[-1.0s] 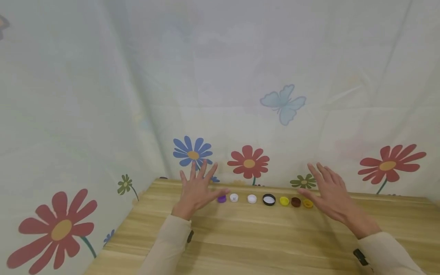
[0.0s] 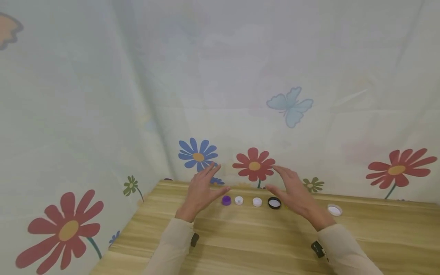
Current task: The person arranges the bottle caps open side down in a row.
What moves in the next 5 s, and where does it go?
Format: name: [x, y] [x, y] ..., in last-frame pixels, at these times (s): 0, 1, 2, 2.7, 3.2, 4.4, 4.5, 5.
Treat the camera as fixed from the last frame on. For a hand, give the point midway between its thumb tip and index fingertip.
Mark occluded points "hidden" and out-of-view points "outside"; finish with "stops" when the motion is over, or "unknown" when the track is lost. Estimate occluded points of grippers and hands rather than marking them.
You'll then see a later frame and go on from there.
left hand: [221, 176] [217, 176] [218, 180] [219, 188] [219, 192] [221, 198] [221, 198] [222, 193]
right hand: [264, 175] [239, 180] [228, 185] [227, 189] [226, 191] [224, 199] [224, 199] [224, 192]

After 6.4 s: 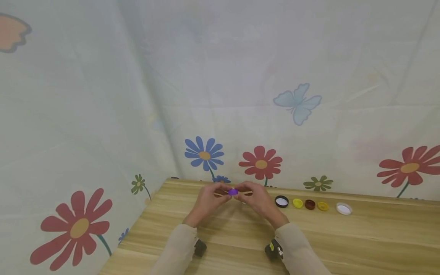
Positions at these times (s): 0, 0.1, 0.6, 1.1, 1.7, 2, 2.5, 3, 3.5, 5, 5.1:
purple bottle cap: [233, 192] [233, 192] [233, 191] [233, 191] [233, 193] [232, 195] [231, 201] [231, 204] [230, 208] stops
left hand: [227, 191] [227, 191] [229, 190] [230, 190] [229, 192] [228, 194] [228, 199] [227, 203] [226, 208] [227, 195] [228, 193]
right hand: [230, 190] [230, 190] [230, 190] [231, 189] [229, 191] [229, 193] [229, 198] [228, 203] [228, 207] [232, 194] [233, 192]

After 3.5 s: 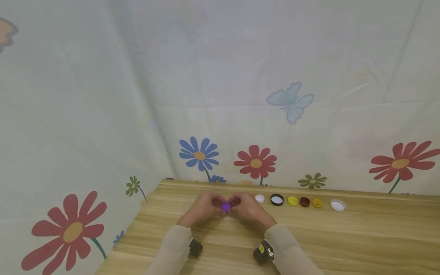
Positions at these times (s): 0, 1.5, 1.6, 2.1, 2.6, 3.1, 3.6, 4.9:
small white bottle cap: hidden hidden hidden [241, 199] [241, 199] [241, 199] [241, 198] [238, 189]
left hand: [222, 207] [223, 194] [224, 193] [229, 190] [231, 191] [233, 193] [232, 195] [234, 187]
right hand: [224, 206] [228, 193] [229, 191] [234, 189] [237, 190] [237, 193] [236, 195] [235, 188]

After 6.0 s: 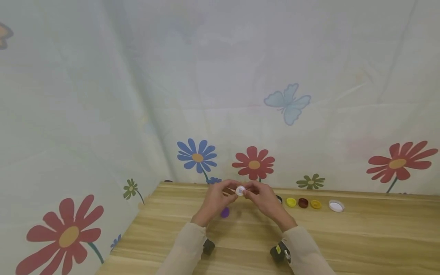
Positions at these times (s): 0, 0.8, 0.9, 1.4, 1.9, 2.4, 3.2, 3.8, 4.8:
small white bottle cap: [241, 190] [241, 195] [241, 196] [240, 199] [240, 202] [240, 206] [239, 211] stops
left hand: [236, 188] [236, 194] [237, 194] [238, 197] [237, 200] [236, 205] [235, 210] stops
right hand: [238, 189] [238, 194] [237, 195] [237, 198] [237, 201] [237, 206] [237, 210] stops

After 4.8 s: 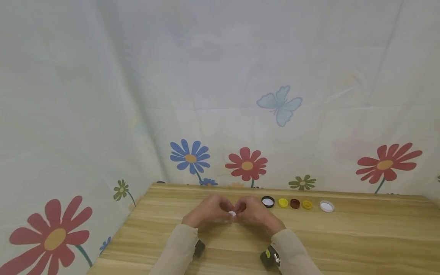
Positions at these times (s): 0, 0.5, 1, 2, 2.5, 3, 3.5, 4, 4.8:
left hand: [230, 213] [232, 205] [240, 198] [243, 203] [243, 201] [245, 198] [244, 196] [245, 198] [245, 203]
right hand: [231, 212] [237, 207] [245, 200] [246, 203] [243, 201] [245, 198] [247, 196] [246, 197] [247, 205]

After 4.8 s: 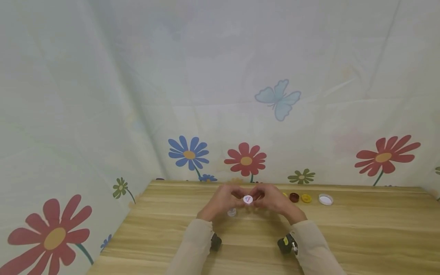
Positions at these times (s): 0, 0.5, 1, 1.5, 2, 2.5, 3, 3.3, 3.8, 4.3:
white bottle cap with red print: [247, 199] [247, 204] [247, 207] [247, 209] [247, 209] stops
left hand: [244, 198] [243, 203] [242, 207] [242, 208] [242, 209] [243, 209] [245, 206] [248, 199] [256, 195] [257, 193]
right hand: [246, 200] [246, 204] [245, 207] [246, 209] [247, 209] [246, 209] [249, 208] [253, 202] [260, 197] [264, 196]

